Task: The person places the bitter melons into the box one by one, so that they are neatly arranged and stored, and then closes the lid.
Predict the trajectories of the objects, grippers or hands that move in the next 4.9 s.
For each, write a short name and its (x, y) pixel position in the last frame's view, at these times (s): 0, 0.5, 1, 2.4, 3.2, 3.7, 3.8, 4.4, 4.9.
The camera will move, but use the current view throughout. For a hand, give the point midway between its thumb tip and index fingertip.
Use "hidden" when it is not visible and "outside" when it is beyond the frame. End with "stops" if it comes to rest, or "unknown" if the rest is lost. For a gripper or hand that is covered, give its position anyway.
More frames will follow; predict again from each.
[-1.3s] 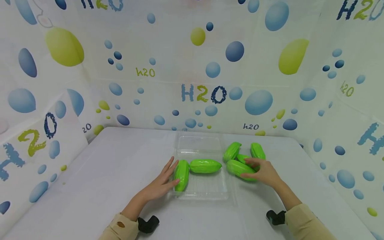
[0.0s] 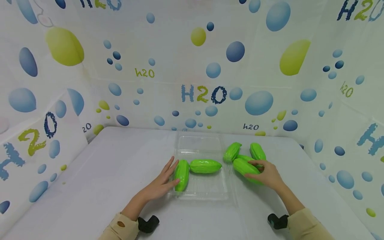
green bitter melon: (247, 171) (251, 167) (250, 164) (232, 163) (218, 165) (211, 167) (211, 168) (207, 174) (205, 176)
right hand: (242, 169) (245, 165) (245, 163) (226, 162) (213, 165) (206, 166) (206, 167) (203, 173) (201, 177)

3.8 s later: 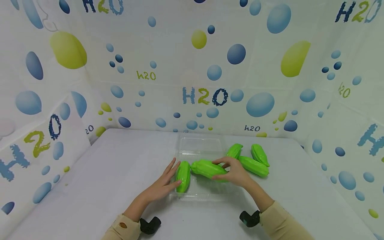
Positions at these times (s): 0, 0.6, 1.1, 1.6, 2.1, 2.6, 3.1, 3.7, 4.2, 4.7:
green bitter melon: (212, 171) (208, 177) (206, 179) stops
right hand: (207, 170) (204, 176) (202, 180) (203, 180) (203, 178) (204, 171) (207, 164) (217, 160) (226, 159) (231, 159)

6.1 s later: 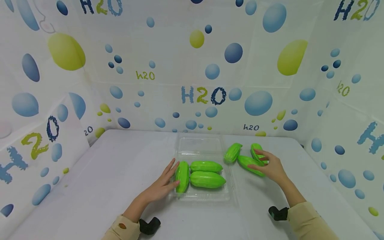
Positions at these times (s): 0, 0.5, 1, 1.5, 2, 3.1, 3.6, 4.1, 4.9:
green bitter melon: (252, 166) (253, 166) (254, 167) (255, 170) (255, 170) (256, 161) (252, 160) (242, 161) (231, 163)
green bitter melon: (258, 152) (258, 152) (257, 152) (256, 156) (257, 160) stops
right hand: (247, 158) (247, 161) (246, 163) (248, 167) (250, 168) (251, 160) (247, 158) (238, 160) (227, 163)

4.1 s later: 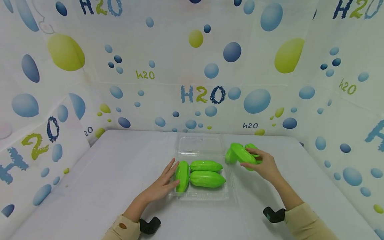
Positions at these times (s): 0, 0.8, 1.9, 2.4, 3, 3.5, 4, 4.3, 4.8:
green bitter melon: (243, 156) (232, 158) (217, 163) (212, 171) (208, 181) (208, 185) stops
right hand: (239, 156) (228, 159) (215, 165) (211, 171) (208, 181) (207, 186) (206, 186) (206, 184) (210, 177)

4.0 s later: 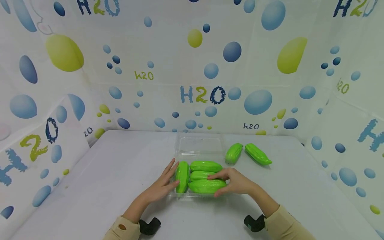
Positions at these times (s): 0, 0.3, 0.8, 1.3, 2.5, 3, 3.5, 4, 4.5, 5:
right hand: (206, 186) (205, 185) (209, 178) (214, 170) (228, 159) (236, 155) (242, 152) (249, 150) (252, 150) (254, 151)

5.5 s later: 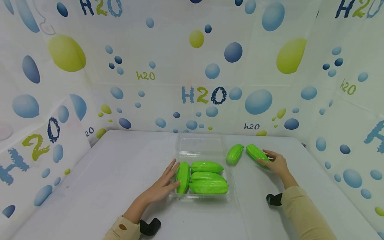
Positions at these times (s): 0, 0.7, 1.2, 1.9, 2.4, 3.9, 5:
green bitter melon: (259, 155) (257, 154) (258, 150) (249, 147) (239, 147) (213, 157) (205, 165)
right hand: (256, 154) (255, 153) (256, 150) (247, 148) (237, 148) (212, 158) (204, 164)

